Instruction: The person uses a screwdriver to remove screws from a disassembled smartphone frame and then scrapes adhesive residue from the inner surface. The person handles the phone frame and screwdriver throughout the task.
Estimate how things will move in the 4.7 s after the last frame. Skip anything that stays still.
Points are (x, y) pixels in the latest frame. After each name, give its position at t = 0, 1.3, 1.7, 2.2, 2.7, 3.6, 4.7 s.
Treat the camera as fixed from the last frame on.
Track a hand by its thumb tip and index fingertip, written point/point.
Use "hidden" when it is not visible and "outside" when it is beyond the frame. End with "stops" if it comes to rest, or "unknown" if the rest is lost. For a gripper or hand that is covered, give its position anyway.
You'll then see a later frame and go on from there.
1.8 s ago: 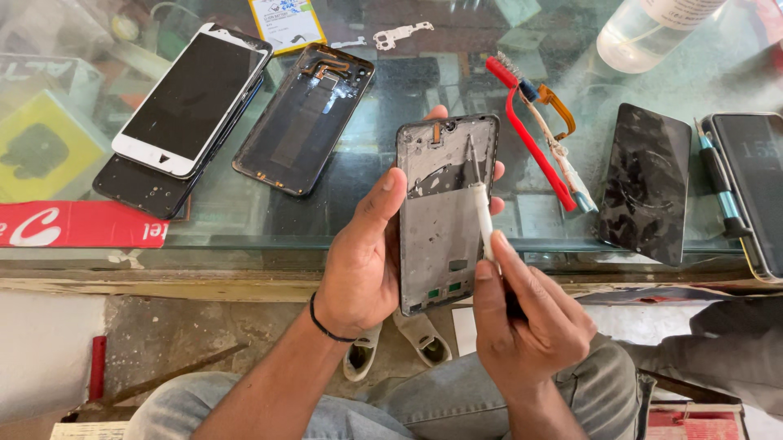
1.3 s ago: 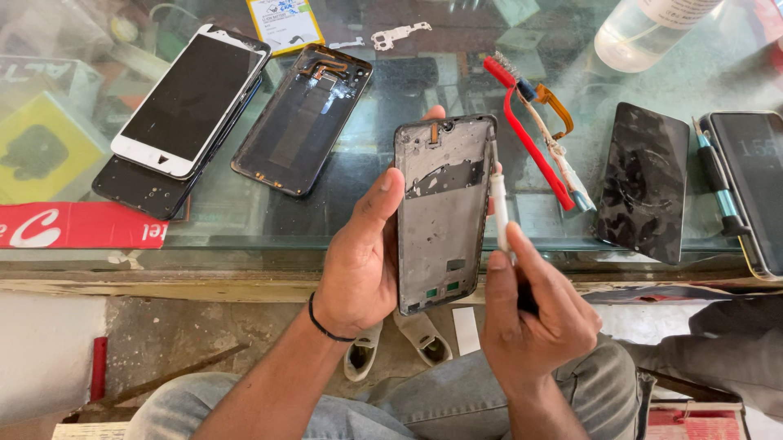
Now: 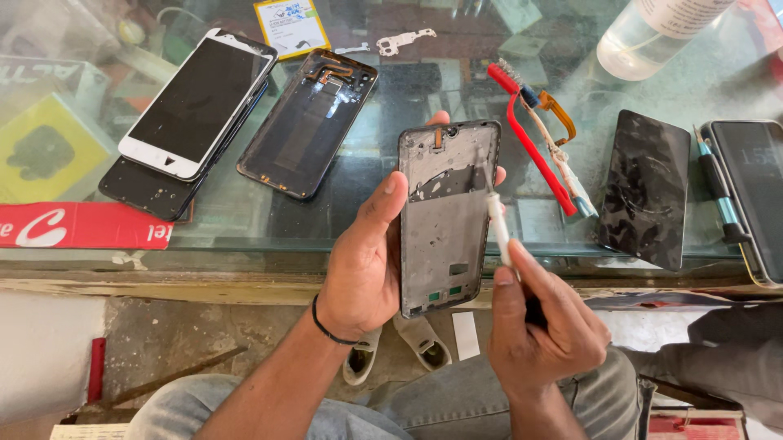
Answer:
white-handled screwdriver: (500, 232) (501, 239) (504, 235) (504, 230) (504, 228) (504, 231) (480, 239)
right hand: (510, 262)/(527, 243) (516, 270)/(529, 252) (517, 270)/(531, 249) (518, 268)/(532, 247) (515, 267)/(531, 246) (518, 269)/(534, 244) (489, 275)/(502, 251)

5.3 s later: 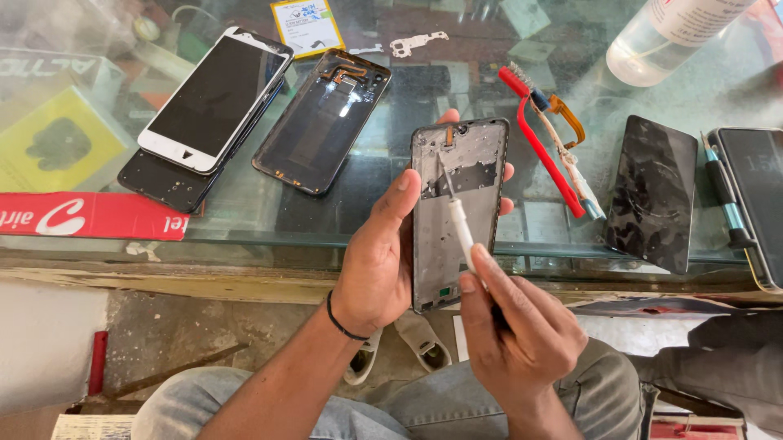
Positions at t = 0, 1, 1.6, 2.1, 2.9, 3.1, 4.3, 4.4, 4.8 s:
white-handled screwdriver: (464, 232) (487, 237) (456, 252) (464, 250) (474, 237) (481, 236) (474, 239) stops
right hand: (471, 270)/(488, 244) (494, 269)/(512, 249) (472, 279)/(484, 257) (477, 275)/(493, 256) stops

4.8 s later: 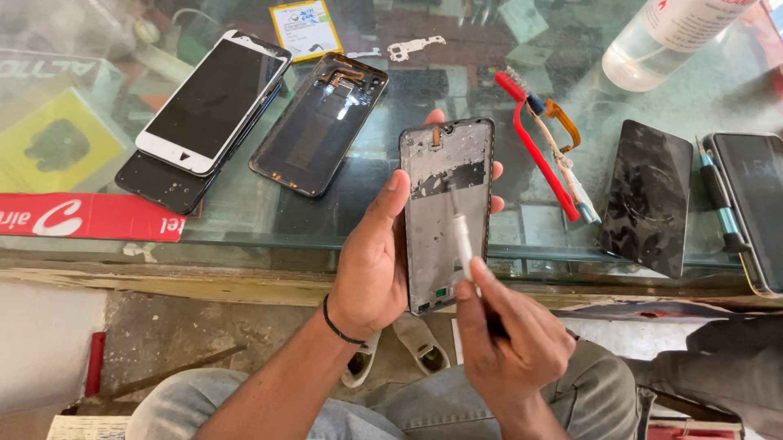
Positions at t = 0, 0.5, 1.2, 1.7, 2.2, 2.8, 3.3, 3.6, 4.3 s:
right hand: (469, 279)/(485, 257) (470, 276)/(488, 255) (466, 280)/(481, 262) (473, 284)/(490, 267) (477, 294)/(495, 272) (463, 277)/(475, 256) (475, 272)/(487, 250) (464, 278)/(478, 257) (468, 272)/(482, 253)

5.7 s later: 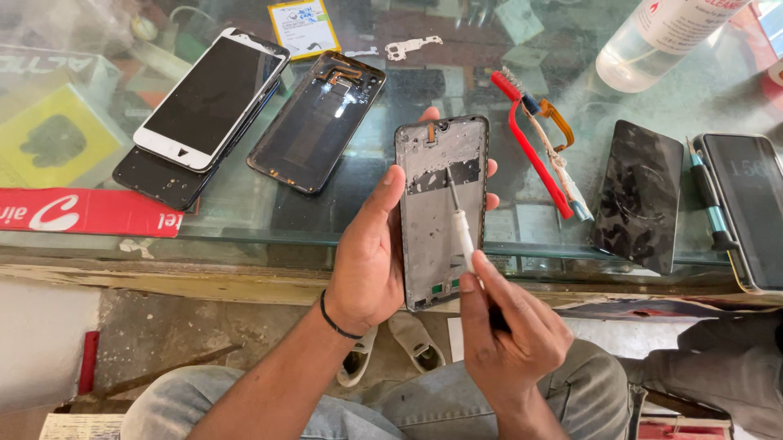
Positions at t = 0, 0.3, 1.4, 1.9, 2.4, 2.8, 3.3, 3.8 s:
white-handled screwdriver: (465, 242) (515, 288) (478, 235) (463, 241) (479, 231) (491, 225) (485, 230) (473, 238)
right hand: (472, 273)/(486, 251) (507, 310)/(532, 289) (482, 267)/(494, 242) (466, 271)/(480, 247) (479, 263)/(496, 236) (489, 259)/(506, 232) (485, 261)/(500, 236) (477, 271)/(493, 246)

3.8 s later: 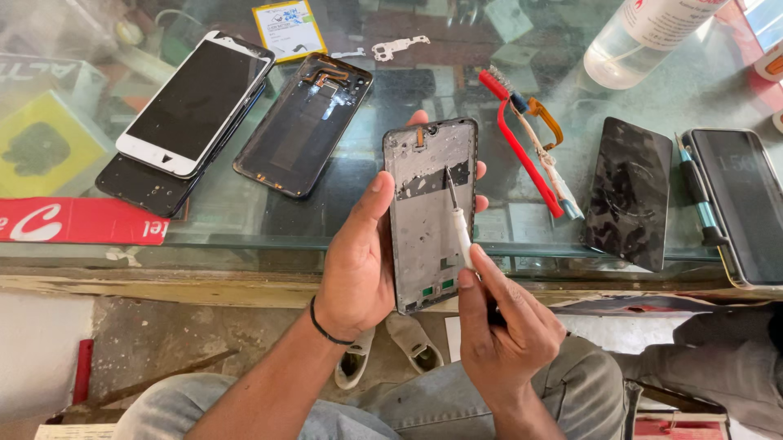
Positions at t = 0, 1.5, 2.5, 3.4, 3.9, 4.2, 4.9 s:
white-handled screwdriver: (464, 240) (460, 240) (436, 251) (425, 259) (425, 256) (428, 254) (428, 263)
right hand: (469, 272)/(483, 247) (465, 271)/(480, 247) (445, 281)/(456, 257) (433, 287)/(443, 262) (437, 285)/(446, 259) (437, 285)/(446, 259) (437, 292)/(447, 269)

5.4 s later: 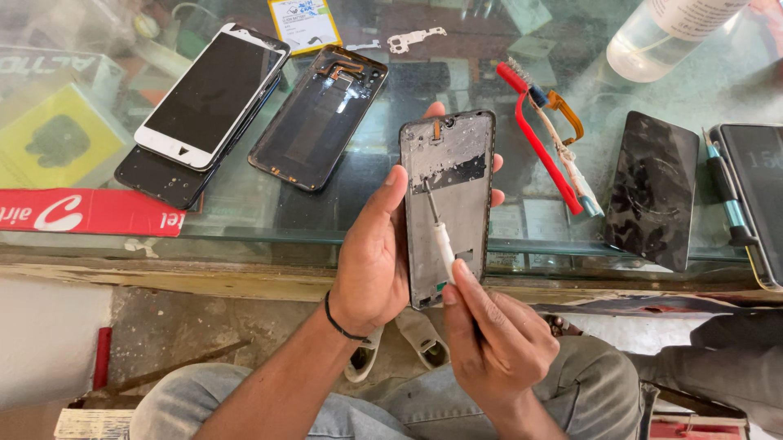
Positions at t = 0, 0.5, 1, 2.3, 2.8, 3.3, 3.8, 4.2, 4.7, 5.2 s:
white-handled screwdriver: (447, 253) (443, 254) (463, 245) (457, 241) (444, 249) (472, 234) (471, 237) (464, 244) (479, 237) (486, 231)
right hand: (452, 283)/(467, 260) (451, 281)/(464, 257) (465, 276)/(479, 252) (461, 272)/(474, 247) (450, 278)/(462, 253) (475, 267)/(488, 241) (477, 269)/(488, 245) (466, 275)/(482, 250) (482, 268)/(498, 244) (487, 265)/(503, 239)

